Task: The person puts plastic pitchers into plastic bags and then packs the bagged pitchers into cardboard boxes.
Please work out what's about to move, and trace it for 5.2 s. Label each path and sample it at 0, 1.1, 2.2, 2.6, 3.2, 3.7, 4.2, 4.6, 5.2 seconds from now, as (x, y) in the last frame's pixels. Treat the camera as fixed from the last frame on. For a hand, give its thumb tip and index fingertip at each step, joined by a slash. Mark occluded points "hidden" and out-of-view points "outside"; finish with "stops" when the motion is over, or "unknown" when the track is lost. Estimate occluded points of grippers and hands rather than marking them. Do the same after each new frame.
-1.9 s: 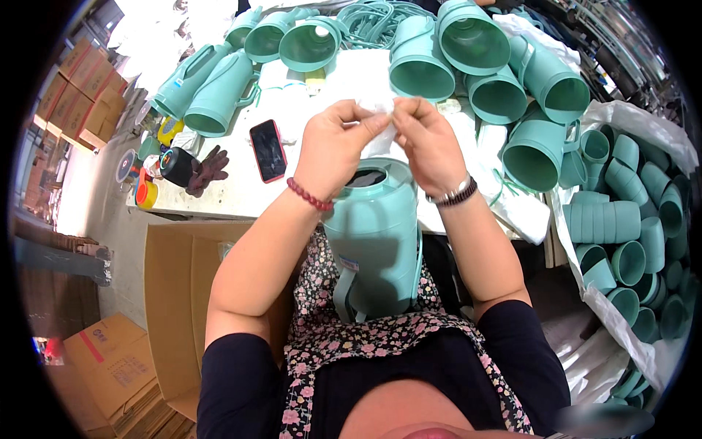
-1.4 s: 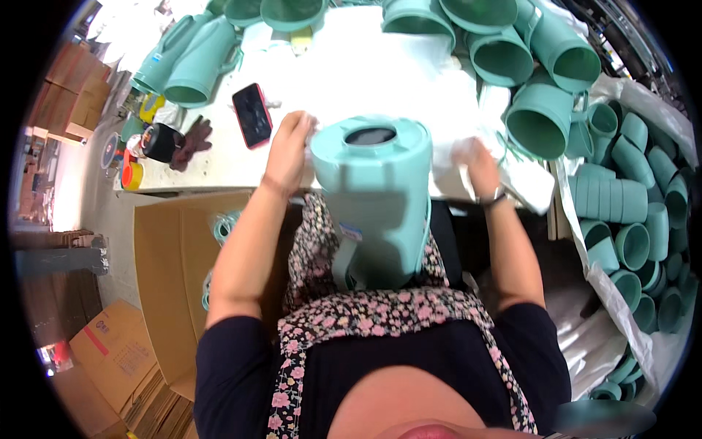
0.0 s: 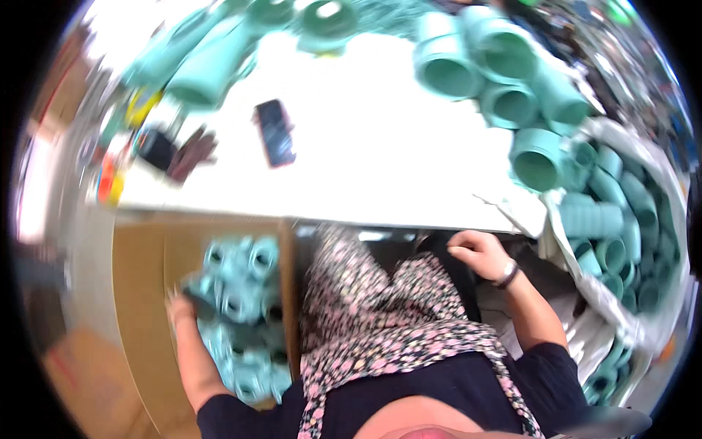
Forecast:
mint green plastic pitcher: (499, 46) (482, 259) (488, 255) (482, 248) (457, 255) (440, 269) (341, 252) (416, 240) (416, 240)
mint green screw-on pitcher base: hidden hidden (541, 176) (520, 184) (482, 197) (467, 205) (311, 206) (442, 188) (442, 188)
clear plastic bag: hidden hidden hidden hidden hidden hidden (400, 153) (477, 123) (448, 113)
left hand: (198, 303)/(180, 287) (441, 180)/(458, 156) (532, 144)/(511, 130) (513, 203)/(499, 149) (469, 225)/(472, 179) (454, 231)/(449, 179) (242, 176)/(269, 179) (452, 144)/(441, 147) (380, 130)/(380, 133)
right hand: (453, 250)/(453, 245) (536, 279)/(546, 260) (575, 191)/(558, 170) (542, 212)/(558, 177) (494, 230)/(518, 181) (479, 232)/(497, 178) (406, 167)/(406, 164) (496, 107)/(482, 104) (492, 164)/(489, 159)

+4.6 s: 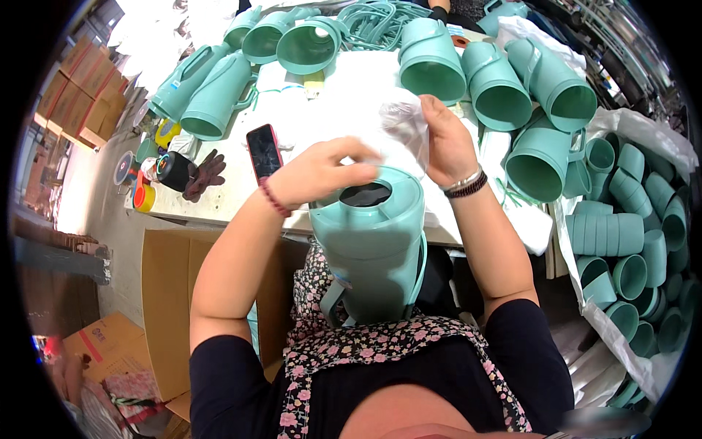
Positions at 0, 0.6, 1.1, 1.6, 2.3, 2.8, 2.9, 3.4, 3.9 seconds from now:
mint green plastic pitcher: (371, 247) (371, 247) (384, 300) (174, 315) (239, 292) hidden hidden hidden hidden
mint green screw-on pitcher base: (366, 200) (366, 200) (223, 284) (135, 340) hidden hidden hidden hidden hidden
clear plastic bag: (400, 126) (383, 121) (375, 288) (179, 302) (238, 291) hidden hidden hidden hidden
stack of nested mint green cups: (605, 234) (605, 234) (605, 234) (605, 234) (605, 234) (605, 234) (609, 235) (635, 203) (476, 159)
left hand: (364, 155)/(363, 159) (307, 153)/(310, 155) (340, 355)/(343, 345) (157, 339)/(132, 330) (224, 265)/(212, 256) (223, 244)/(210, 235) (223, 235)/(211, 221) (553, 201)/(557, 159) (473, 120)/(490, 156)
right hand: (421, 103)/(405, 104) (458, 164)/(458, 159) (391, 365)/(393, 334) (212, 305)/(182, 280) (426, 311)/(432, 302) (604, 249)/(609, 259) (604, 223)/(618, 250) (618, 203)/(639, 207) (589, 164)/(585, 164)

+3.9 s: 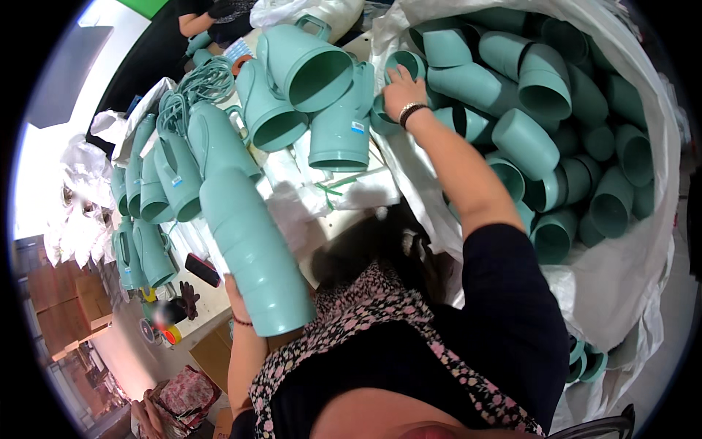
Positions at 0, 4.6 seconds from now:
stack of nested mint green cups: (254, 252) (216, 387)
left hand: (222, 272)/(257, 246) (216, 436)/(200, 410)

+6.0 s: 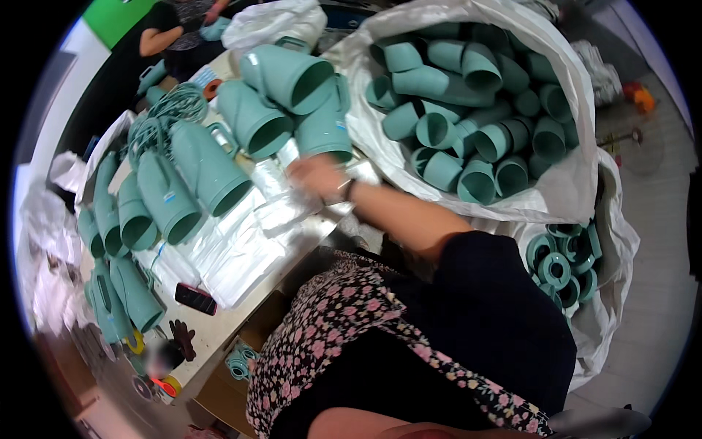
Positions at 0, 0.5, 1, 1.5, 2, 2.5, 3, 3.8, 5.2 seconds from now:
mint green plastic cup: hidden (440, 119) (407, 122) (325, 243) (303, 398) outside outside (254, 429) (261, 427)
mint green plastic cup: hidden hidden (424, 118) (339, 226) (271, 348) (227, 386) (187, 392) (224, 379) (224, 379)
left hand: (242, 374)/(248, 374) (239, 284)/(232, 275) (310, 249)/(302, 239) (349, 265)/(297, 231) (305, 409)/(290, 403) outside outside (257, 426)/(249, 433) (259, 407)/(248, 414)
right hand: (296, 189)/(292, 180) (408, 130)/(406, 125) (422, 111)/(435, 111) (355, 221)/(358, 208) (273, 349)/(249, 326) (213, 381)/(215, 366) (171, 384)/(177, 373) (224, 347)/(215, 338) (249, 375)/(232, 371)

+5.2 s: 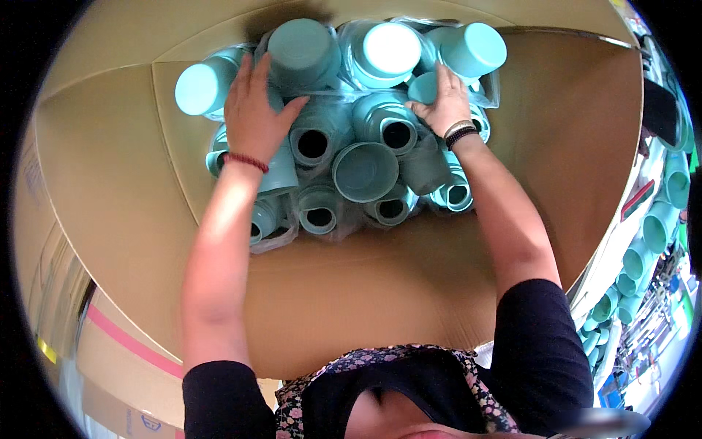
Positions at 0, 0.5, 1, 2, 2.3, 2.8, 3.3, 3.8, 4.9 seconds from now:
stack of nested mint green cups: (276, 165) (248, 172) (251, 292) hidden hidden hidden hidden hidden hidden
brown cardboard box: (346, 176) (346, 176) (346, 176) (346, 176) (346, 176) (346, 176) (346, 176) (372, 172) (381, 173)
left hand: (299, 98)/(266, 53) (254, 167)/(215, 125) (256, 296)/(213, 252) (264, 271)/(232, 210) (267, 284)/(255, 249) (385, 254)/(394, 209) (350, 248)/(357, 208) (223, 194)/(199, 149) (278, 118)/(270, 83)
right hand: (414, 99)/(439, 62) (466, 85)/(488, 56) (234, 152)/(257, 93) (323, 245)/(321, 200) (357, 221)/(352, 202) (462, 217)/(465, 186) (448, 190)/(440, 153) (381, 166)/(366, 123) (647, 193)/(632, 175)

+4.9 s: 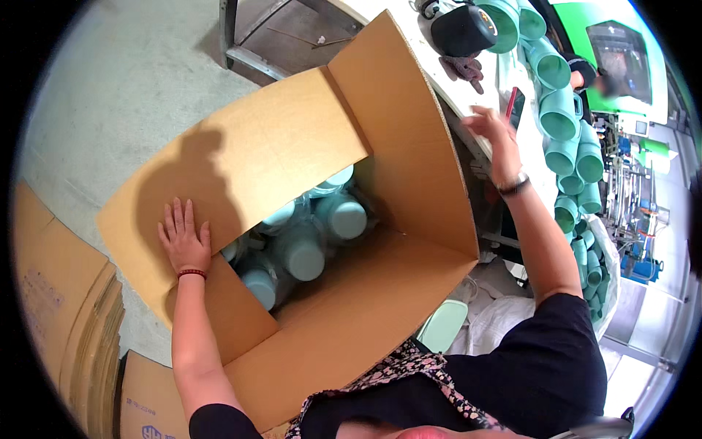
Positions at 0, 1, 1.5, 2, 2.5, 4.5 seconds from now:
brown cardboard box: (302, 236) (271, 223) (269, 262) (238, 238) (228, 219) hidden
left hand: (203, 226)/(188, 202) (247, 293)/(233, 286) (177, 382)/(156, 350) (246, 351)/(221, 335) (164, 335)/(165, 318) unknown
right hand: (491, 113)/(472, 110) (346, 315)/(345, 286) (369, 339)/(377, 316) (275, 229)/(263, 184) (387, 232)/(379, 236) unknown

